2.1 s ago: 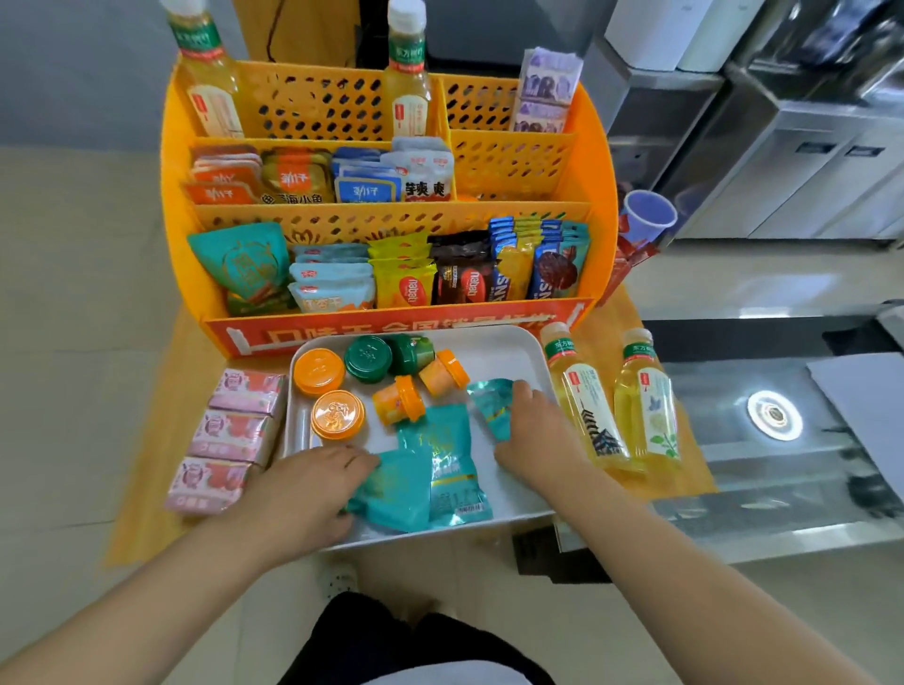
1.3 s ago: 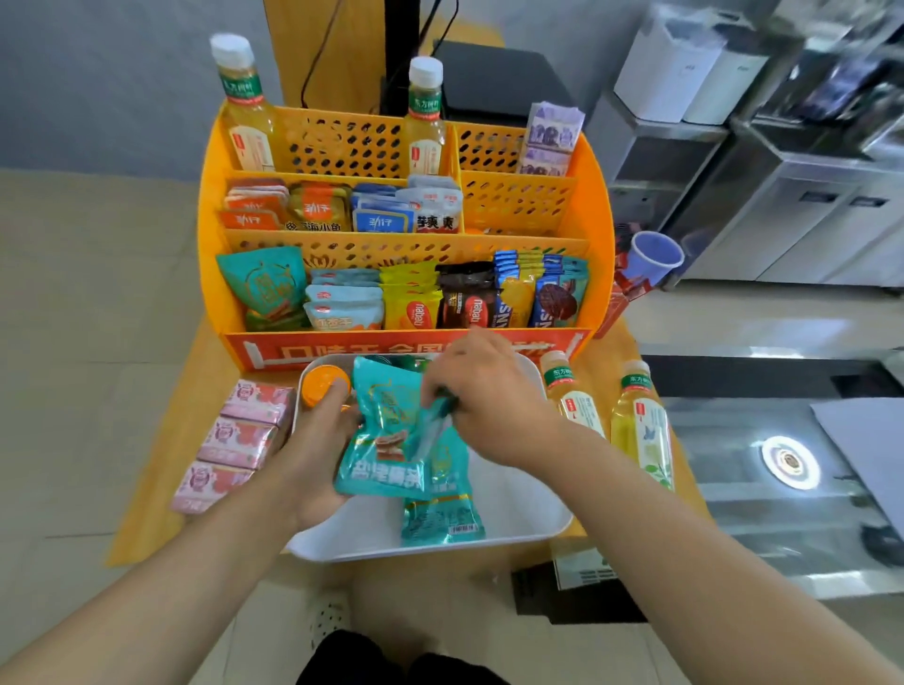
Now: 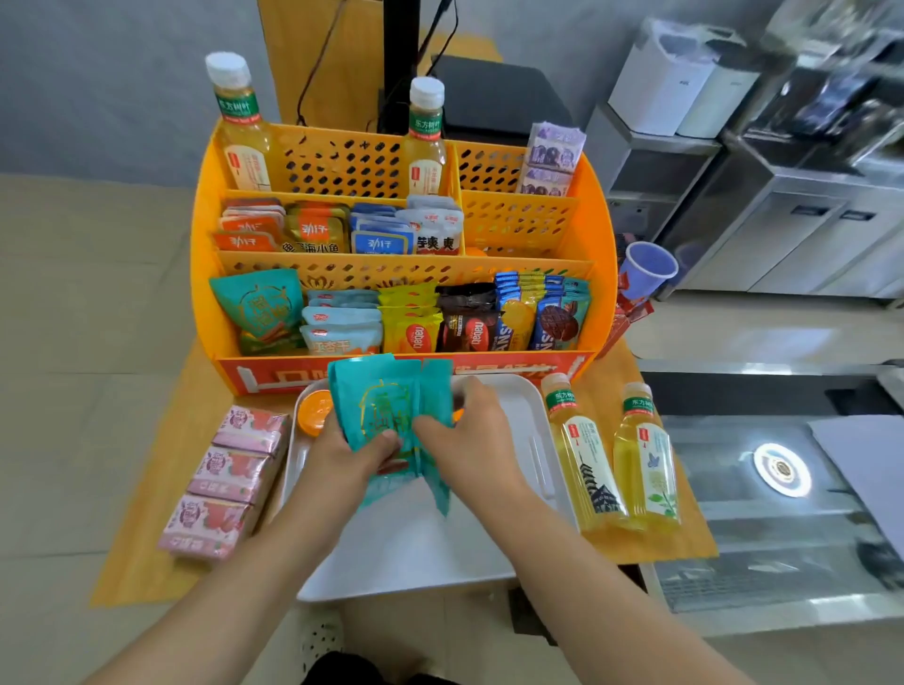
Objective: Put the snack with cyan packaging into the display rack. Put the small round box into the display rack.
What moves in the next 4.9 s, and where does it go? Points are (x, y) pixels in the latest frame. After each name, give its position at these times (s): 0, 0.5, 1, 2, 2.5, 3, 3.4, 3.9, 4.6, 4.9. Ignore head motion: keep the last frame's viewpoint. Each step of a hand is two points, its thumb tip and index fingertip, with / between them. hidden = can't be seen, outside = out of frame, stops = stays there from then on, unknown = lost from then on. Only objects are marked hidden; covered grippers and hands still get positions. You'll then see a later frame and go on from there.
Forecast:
cyan snack packet: (359, 410) (329, 401) (283, 237) (273, 292) stops
cyan snack packet: (384, 421) (354, 412) (295, 259) (282, 302) stops
cyan snack packet: (428, 428) (372, 424) (295, 287) (262, 326) stops
small round orange box: (316, 412) (316, 412) (316, 412) (316, 412) (325, 415) (349, 396) (370, 344) (402, 293) (469, 265) (478, 253)
small round green box: (374, 401) (374, 401) (374, 401) (371, 400) (369, 399) (384, 400) (398, 395) (485, 324) (531, 227) (551, 227)
left hand: (395, 432)/(388, 403) (382, 441)/(372, 390) (258, 297)/(257, 284) (228, 311)/(238, 272) (295, 445)/(320, 410) (359, 417)/(365, 379) (351, 340)/(386, 323) (417, 257)/(421, 265) (509, 244)/(477, 239) (471, 216)/(481, 226)
right hand: (420, 420)/(433, 402) (389, 393)/(402, 375) (281, 331)/(300, 289) (304, 325)/(310, 264) (372, 410)/(377, 380) (370, 426)/(388, 381) (391, 401)/(392, 368) (497, 292)/(456, 330) (529, 215)/(524, 224) (532, 231)/(561, 221)

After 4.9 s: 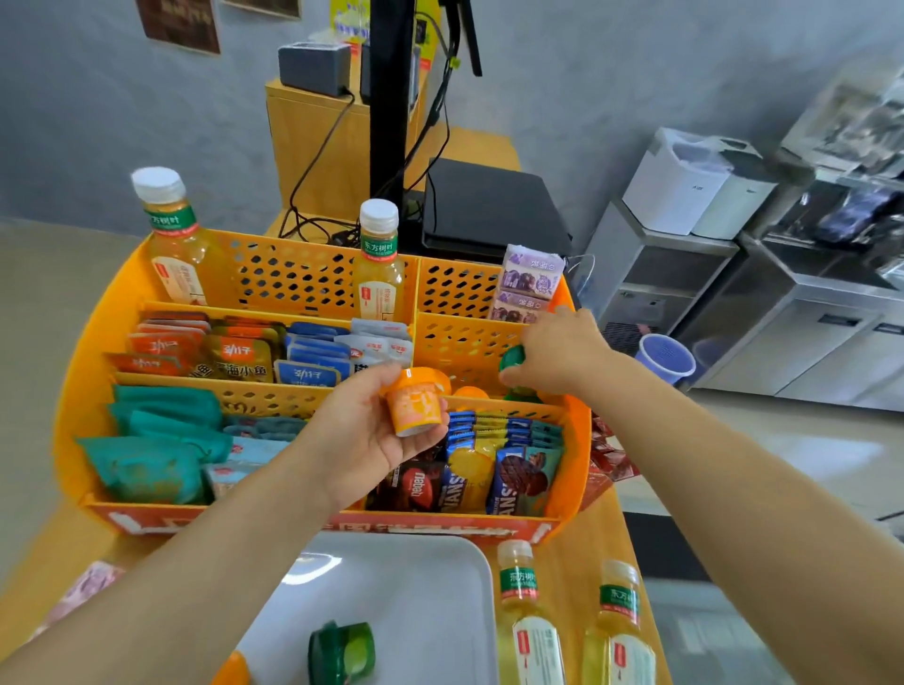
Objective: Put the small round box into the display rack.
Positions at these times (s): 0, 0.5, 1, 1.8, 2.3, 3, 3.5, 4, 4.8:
small round orange box: (417, 400) (418, 395) (405, 378) (429, 373) (430, 361) (433, 368) stops
small round orange box: (233, 671) (233, 671) (233, 671) (233, 671) (233, 671) (268, 618) (293, 581) (316, 511) (394, 428)
small round orange box: outside outside outside outside outside outside outside (262, 624) (379, 499)
small round green box: (516, 367) (518, 380) (522, 384) (529, 390) stops
small round green box: (342, 653) (342, 653) (342, 653) (342, 653) (342, 653) (324, 678) (371, 593) (391, 511) (535, 357)
left hand: (403, 363)/(423, 368) (405, 361)/(425, 362) (387, 344)/(417, 350) (448, 384)/(408, 340) (309, 391)/(321, 380) outside (299, 617)/(291, 574) (259, 505)/(363, 515) (361, 398)/(432, 433)
right hand: (495, 367)/(530, 357) (498, 388)/(522, 359) (465, 395)/(477, 386) (429, 347)/(425, 354) (415, 369)/(442, 364) outside/(293, 658) (377, 592)/(383, 581) (387, 482)/(404, 493) (511, 357)/(545, 340)

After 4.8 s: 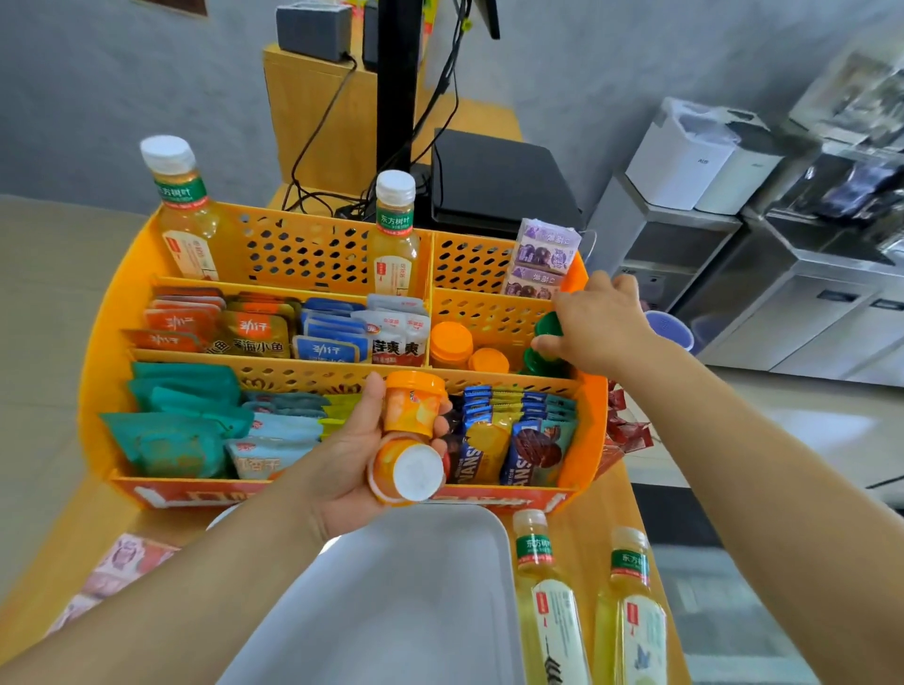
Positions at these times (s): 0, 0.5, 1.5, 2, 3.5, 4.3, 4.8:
small round orange box: (412, 403) (437, 398) (487, 343) hidden hidden (494, 352) (494, 352)
small round orange box: (407, 470) (418, 465) (431, 419) (427, 414) (455, 319) stops
small round orange box: hidden hidden hidden hidden outside (388, 515) (502, 320)
left hand: (385, 372)/(454, 407) (420, 374)/(474, 402) (424, 410)/(442, 397) (430, 361)/(438, 389) outside/(382, 663) (359, 523)/(405, 530) (385, 426)/(409, 434)
right hand: (527, 331)/(560, 315) (433, 348)/(427, 377) (464, 341)/(522, 333) (402, 392)/(383, 380) (454, 339)/(456, 295) (410, 475)/(384, 453) (494, 331)/(503, 283)

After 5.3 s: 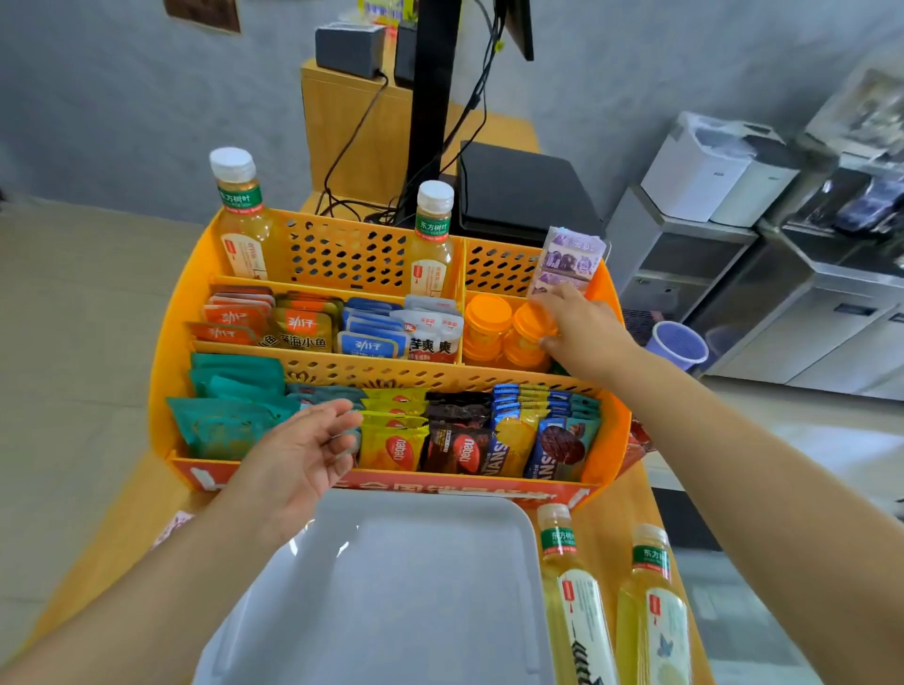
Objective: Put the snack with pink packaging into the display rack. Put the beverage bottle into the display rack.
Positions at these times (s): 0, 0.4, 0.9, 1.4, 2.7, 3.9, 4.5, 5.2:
small round orange box: (531, 326) (508, 332) (533, 329) stops
pink snack three-pack: (174, 530) (174, 530) (142, 615) (147, 608) (530, 315) (525, 246) (501, 265) (500, 267)
left hand: (339, 406)/(350, 402) (214, 410)/(226, 401) (145, 587)/(128, 585) (171, 571)/(161, 570) (495, 324)/(482, 311) (543, 210)/(550, 181) (517, 236)/(516, 238) (575, 474)/(586, 456)
right hand: (538, 335)/(531, 291) (494, 327)/(484, 307) (218, 521)/(213, 510) (197, 577)/(216, 506) (584, 291)/(556, 308) (632, 299)/(623, 288) (567, 251)/(561, 235) (642, 403)/(626, 397)

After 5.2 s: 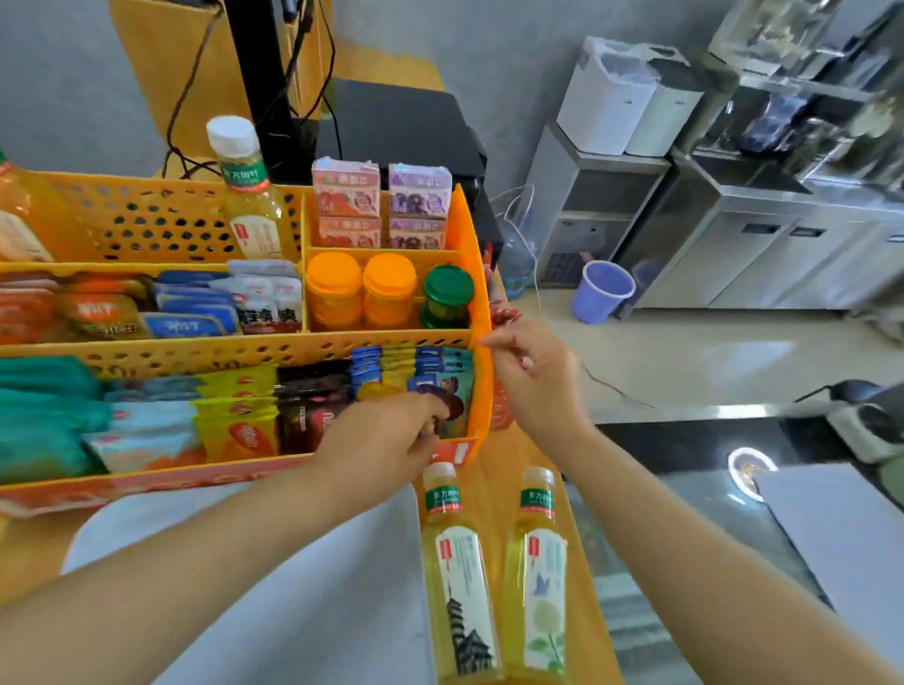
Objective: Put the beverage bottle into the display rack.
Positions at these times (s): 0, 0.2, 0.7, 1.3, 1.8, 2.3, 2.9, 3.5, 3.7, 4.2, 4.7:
tea bottle with black pagoda label: (459, 586) (459, 586) (471, 598) (471, 555) (12, 285) outside (23, 195) (45, 202) outside (74, 45) (216, 206)
tea bottle with green flower label: (538, 586) (538, 586) (538, 590) (543, 516) (177, 260) (61, 139) (129, 201) (140, 206) stops
tea bottle with red picture label: (254, 209) (254, 209) (254, 209) (254, 209) (254, 209) (254, 209) (254, 209) (243, 192) (246, 140) (297, 188) (305, 200)
left hand: (435, 431)/(448, 411) (440, 470)/(443, 466) (496, 506)/(451, 475) (506, 459)/(486, 423) (130, 159)/(93, 75) outside (65, 137)/(34, 108) (91, 164)/(103, 116) (24, 43)/outside outside (251, 168)/(249, 130)
right hand: (498, 346)/(480, 341) (524, 418)/(506, 416) (516, 479)/(527, 491) (508, 395)/(511, 407) (180, 84)/(232, 89) (61, 49)/(103, 15) (111, 108)/(161, 111) (206, 113)/(230, 87) outside (284, 36)/(295, 4) (293, 54)/(308, 23)

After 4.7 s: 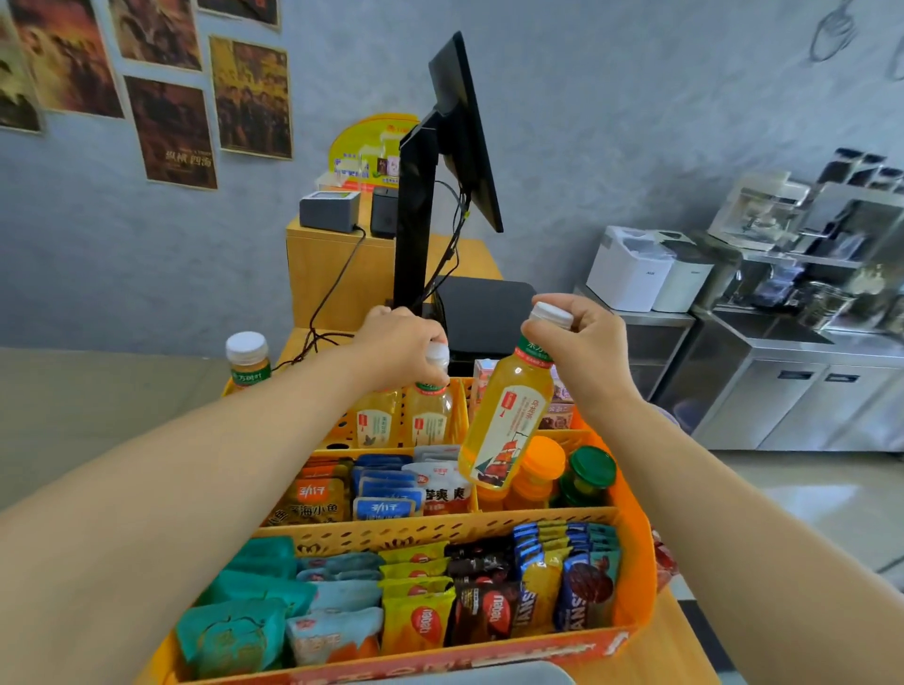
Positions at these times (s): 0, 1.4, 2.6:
tea bottle with red picture label: (510, 410) (306, 407) (306, 407)
left hand: (452, 378)/(446, 349) (259, 380)/(275, 343) (363, 510)/(364, 493)
right hand: (526, 321)/(533, 301) (404, 347)/(410, 312) (430, 488)/(421, 483)

